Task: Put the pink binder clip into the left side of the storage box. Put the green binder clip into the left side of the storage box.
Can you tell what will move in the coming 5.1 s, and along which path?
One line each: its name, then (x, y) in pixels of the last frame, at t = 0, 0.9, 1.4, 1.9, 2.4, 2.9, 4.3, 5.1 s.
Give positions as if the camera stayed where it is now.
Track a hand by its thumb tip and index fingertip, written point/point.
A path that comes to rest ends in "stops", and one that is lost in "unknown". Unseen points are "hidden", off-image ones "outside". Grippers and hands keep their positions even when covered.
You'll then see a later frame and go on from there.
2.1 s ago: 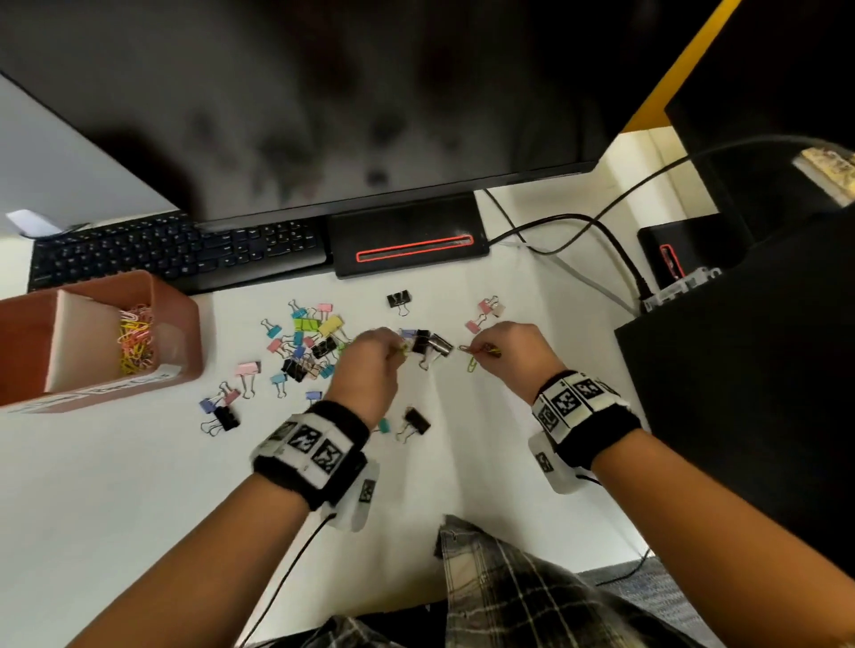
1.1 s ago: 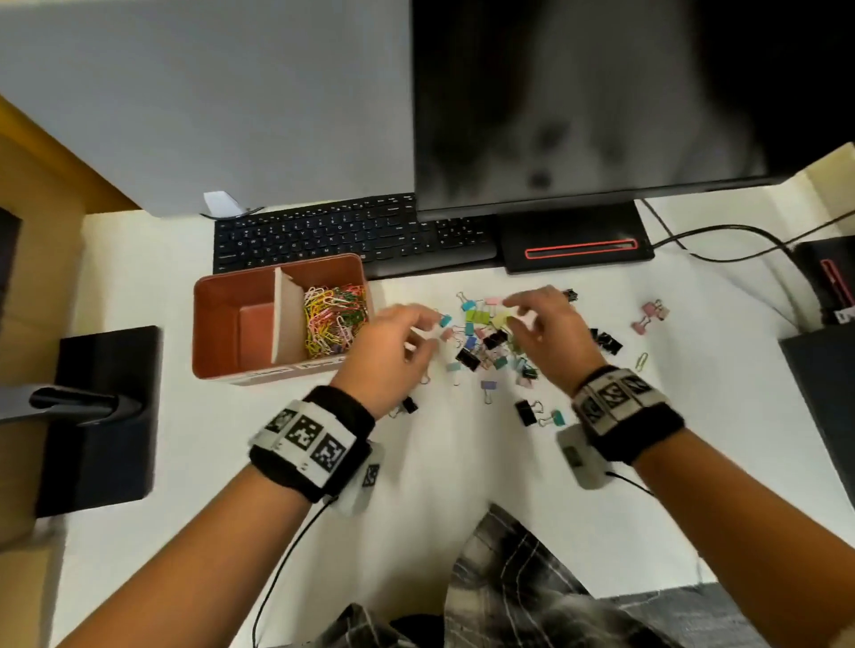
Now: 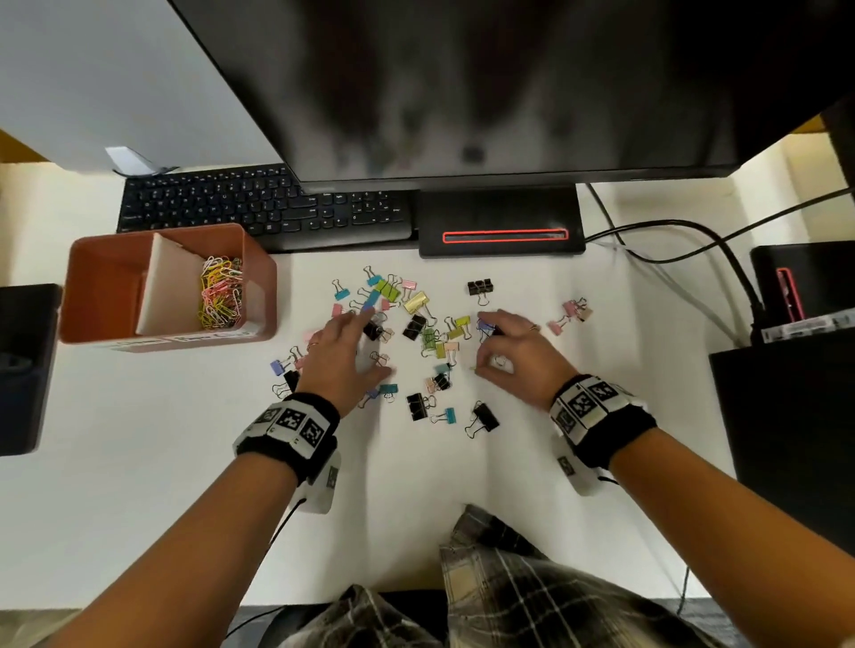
black binder clip: (291, 381) (291, 381) (291, 381) (291, 381) (291, 381) (315, 385) (129, 304) (129, 304)
teal binder clip: (341, 293) (341, 293) (341, 293) (341, 293) (341, 293) (341, 293) (341, 293) (343, 316)
green binder clip: (387, 290) (387, 290) (387, 290) (387, 290) (387, 290) (387, 290) (387, 290) (389, 314)
black binder clip: (414, 327) (399, 321) (388, 334) stops
left hand: (389, 367)/(368, 311) (403, 345)/(402, 309) (334, 417)/(337, 370) (262, 367)/(275, 349) (171, 364)/(179, 351) (307, 401)/(316, 370) (303, 354)/(316, 322) (344, 324)/(349, 305)
right hand: (481, 374)/(485, 372) (518, 352)/(520, 352) (442, 422)/(451, 422) (349, 354)/(355, 356) (264, 289)/(259, 277) (324, 374)/(322, 369) (371, 317)/(374, 276) (372, 320)/(375, 300)

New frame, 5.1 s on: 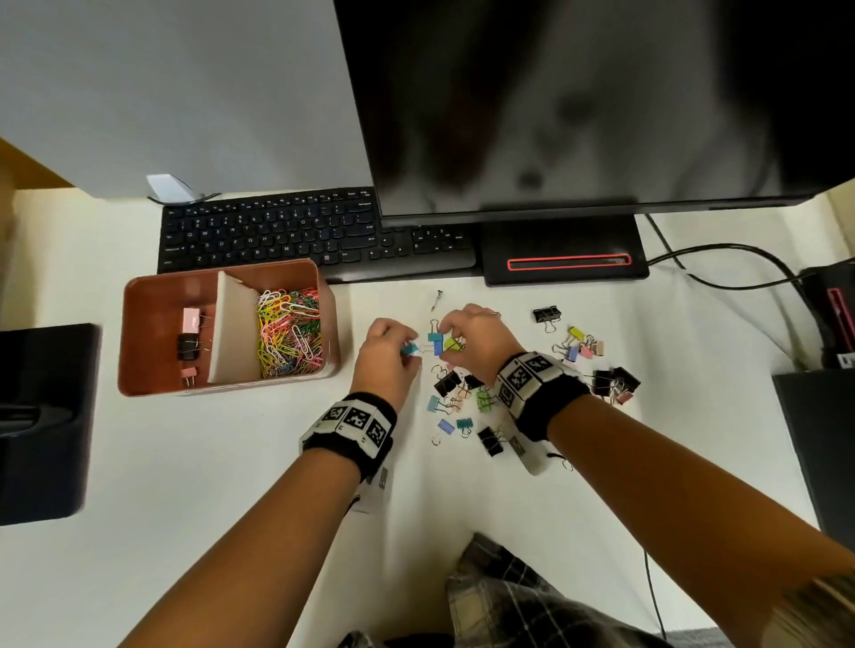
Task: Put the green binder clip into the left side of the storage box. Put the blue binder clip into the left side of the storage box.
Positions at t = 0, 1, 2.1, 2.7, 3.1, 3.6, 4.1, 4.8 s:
teal binder clip: (409, 349) (144, 331) hidden hidden hidden hidden hidden hidden
green binder clip: (452, 343) (190, 319) (186, 368) stops
black binder clip: (448, 383) hidden (448, 387) (439, 383) (297, 369) hidden hidden hidden
black binder clip: (473, 381) (473, 381) (477, 378) (461, 378) (375, 358) hidden hidden hidden
left hand: (413, 357)/(417, 337) (139, 346)/(139, 319) (449, 388)/(447, 373) (432, 376)/(427, 381) (293, 363)/(294, 366) (119, 342)/(138, 336) (357, 385)/(363, 362) (409, 396)/(416, 391)
right hand: (442, 352)/(441, 331) (150, 352)/(148, 326) (469, 406)/(471, 361) (472, 384)/(470, 381) (394, 365)/(390, 362) (138, 328)/(149, 300) (442, 324)/(427, 295) (474, 354)/(466, 357)

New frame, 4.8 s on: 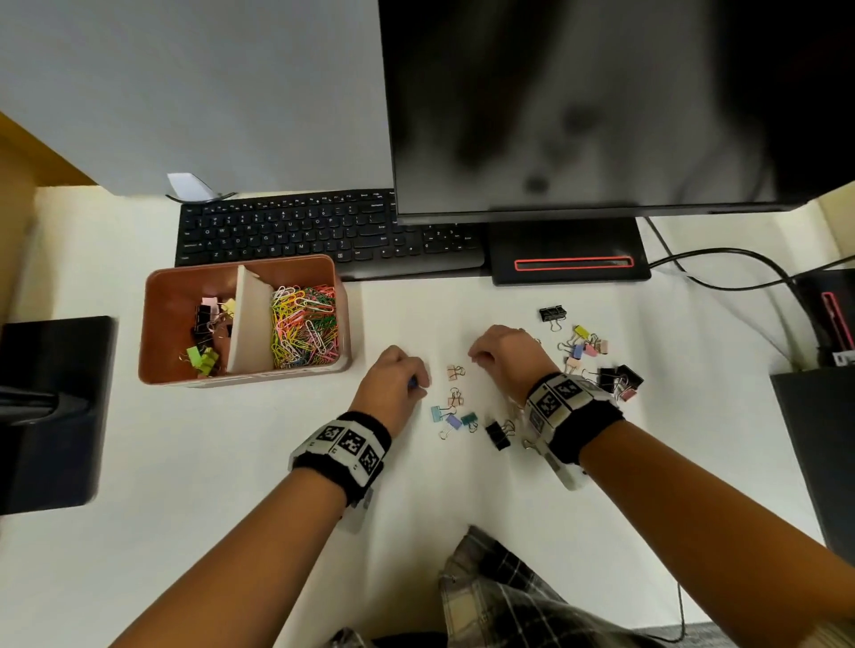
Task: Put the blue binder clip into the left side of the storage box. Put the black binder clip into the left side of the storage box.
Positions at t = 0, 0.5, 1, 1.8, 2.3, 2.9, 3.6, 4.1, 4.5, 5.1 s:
small blue binder clip: (413, 383) (433, 408) (400, 407) hidden hidden hidden hidden hidden hidden hidden
black binder clip: (497, 436) (497, 436) (497, 436) (497, 436) (497, 436) (497, 412) (469, 344) (464, 357) (430, 400) hidden
teal binder clip: (469, 420) (469, 420) (469, 420) (469, 420) (469, 420) (469, 420) (447, 410) (431, 404) (330, 399) hidden
left hand: (419, 390)/(426, 386) (440, 418)/(444, 401) (407, 415)/(408, 404) (145, 293)/(167, 305) (454, 443)/(466, 389) (439, 400)/(451, 396) (463, 419)/(480, 406) (427, 411)/(440, 397) (330, 413)/(340, 389) (148, 331)/(156, 290)
right hand: (482, 351)/(474, 354) (470, 361)/(455, 355) (449, 381)/(439, 370) (188, 325)/(198, 293) (506, 465)/(497, 412) (502, 429)/(490, 411) (464, 354)/(451, 323) (461, 367)/(459, 353) (431, 404)/(428, 400) (143, 331)/(155, 296)

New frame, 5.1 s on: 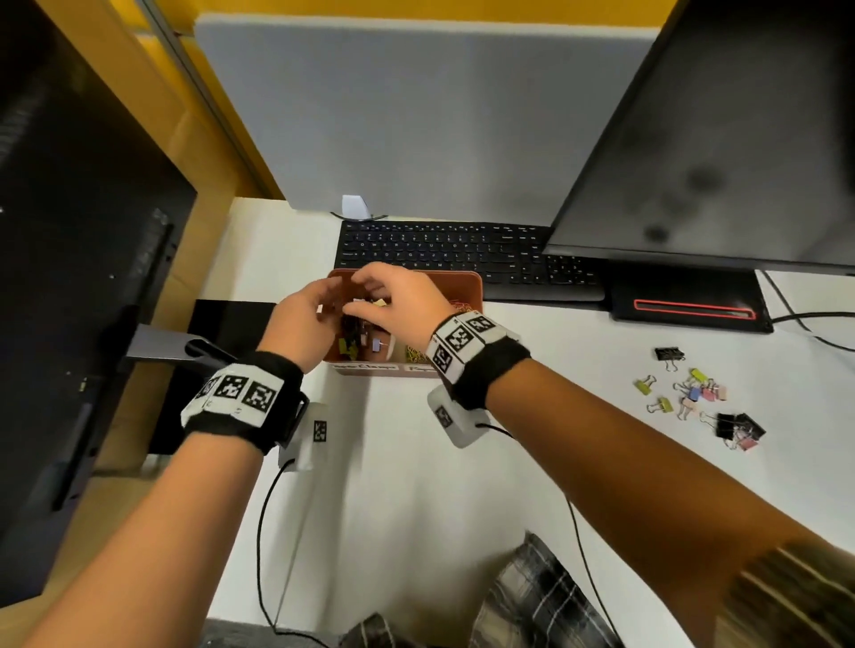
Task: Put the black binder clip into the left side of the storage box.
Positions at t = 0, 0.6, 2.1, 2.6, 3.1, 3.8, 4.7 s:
black and teal binder clips: (662, 473) (662, 473) (600, 418) (564, 418) (455, 398) (453, 399) hidden
left hand: (335, 315)/(343, 283) (639, 437)/(645, 399) (619, 432)/(618, 420) (584, 433)/(584, 416) (472, 414)/(469, 392) (466, 416)/(467, 392) (520, 362)/(520, 353)
right hand: (348, 312)/(354, 286) (702, 485)/(699, 433) (672, 415)/(653, 404) (645, 402)/(636, 396) (620, 392)/(619, 363) (599, 396)/(599, 394) (607, 349)/(610, 332)

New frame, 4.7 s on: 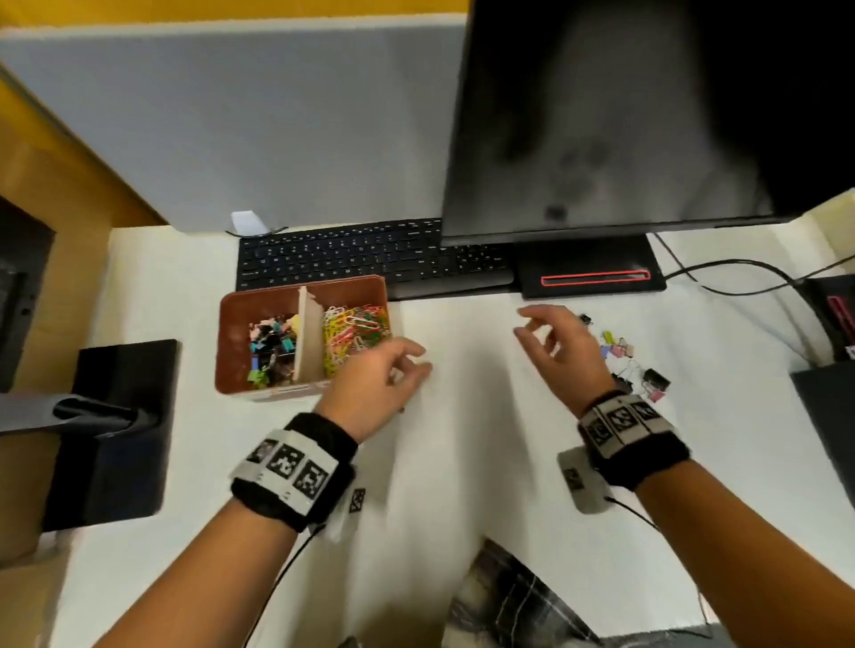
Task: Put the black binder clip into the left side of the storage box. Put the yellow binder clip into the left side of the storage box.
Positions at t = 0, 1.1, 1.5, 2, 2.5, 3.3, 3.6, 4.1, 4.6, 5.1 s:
black binder clip: (585, 319) (585, 319) (585, 319) (585, 319) (585, 319) (585, 319) (585, 319) (577, 346) (593, 357) (472, 361)
lavender-blue binder clip: hidden (581, 355) (563, 367) (536, 384) (344, 350) hidden hidden hidden hidden hidden
black binder clips: (655, 381) (649, 386) (657, 384) (604, 383) (425, 359) hidden hidden hidden hidden hidden
yellow-green binder clip: (608, 337) (608, 337) (608, 337) (608, 337) (608, 337) (608, 337) (608, 337) (608, 337) (592, 350) (471, 354)
small pink binder clips: (621, 350) (621, 350) (621, 350) (621, 350) (621, 350) hidden hidden (636, 371) (638, 372) (532, 372)
left hand: (423, 362)/(424, 352) (581, 368)/(592, 352) (564, 381)/(574, 369) (534, 392)/(542, 383) (357, 363)/(356, 344) (445, 335)/(446, 310) (567, 363)/(570, 327) (575, 357)/(589, 332) (598, 366)/(598, 349) (495, 375)/(485, 358)
right hand: (509, 333)/(510, 315) (647, 398)/(642, 379) (658, 393)/(645, 372) (615, 391)/(602, 375) (442, 369)/(422, 353) (539, 370)/(540, 345) (604, 390)/(598, 367) (642, 381)/(625, 367) (636, 382)/(626, 365) (534, 388)/(520, 369)

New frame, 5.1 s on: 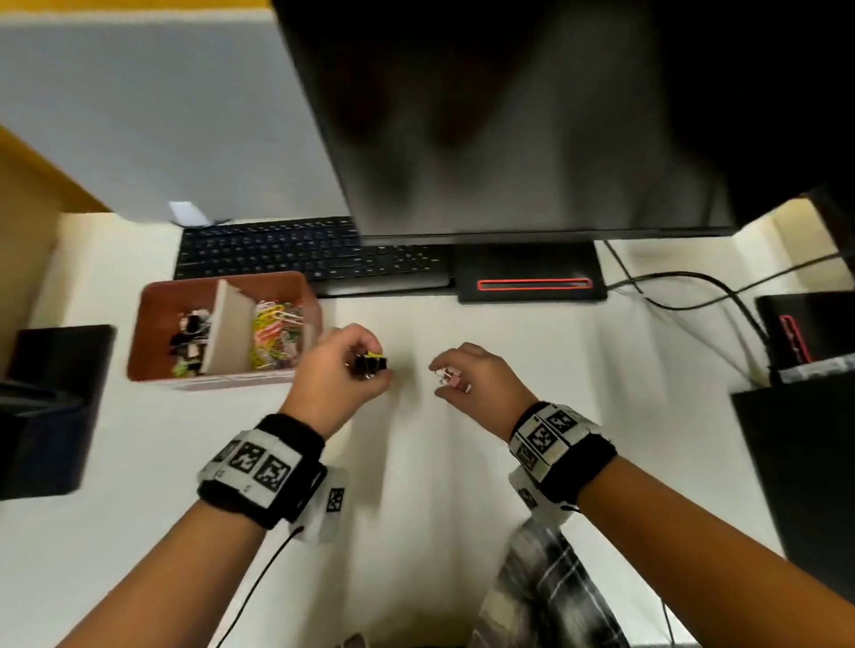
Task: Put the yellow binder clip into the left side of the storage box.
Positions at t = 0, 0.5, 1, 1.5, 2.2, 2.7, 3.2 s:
left hand: (397, 379)/(386, 361) (132, 283)/(163, 301) (164, 407)/(101, 368) (241, 459)/(168, 408) stops
right hand: (447, 394)/(436, 374) (119, 330)/(142, 286) (446, 390)/(455, 362) (531, 452)/(524, 430) (458, 442)/(453, 435) (463, 457)/(463, 435) (453, 453)/(446, 449)

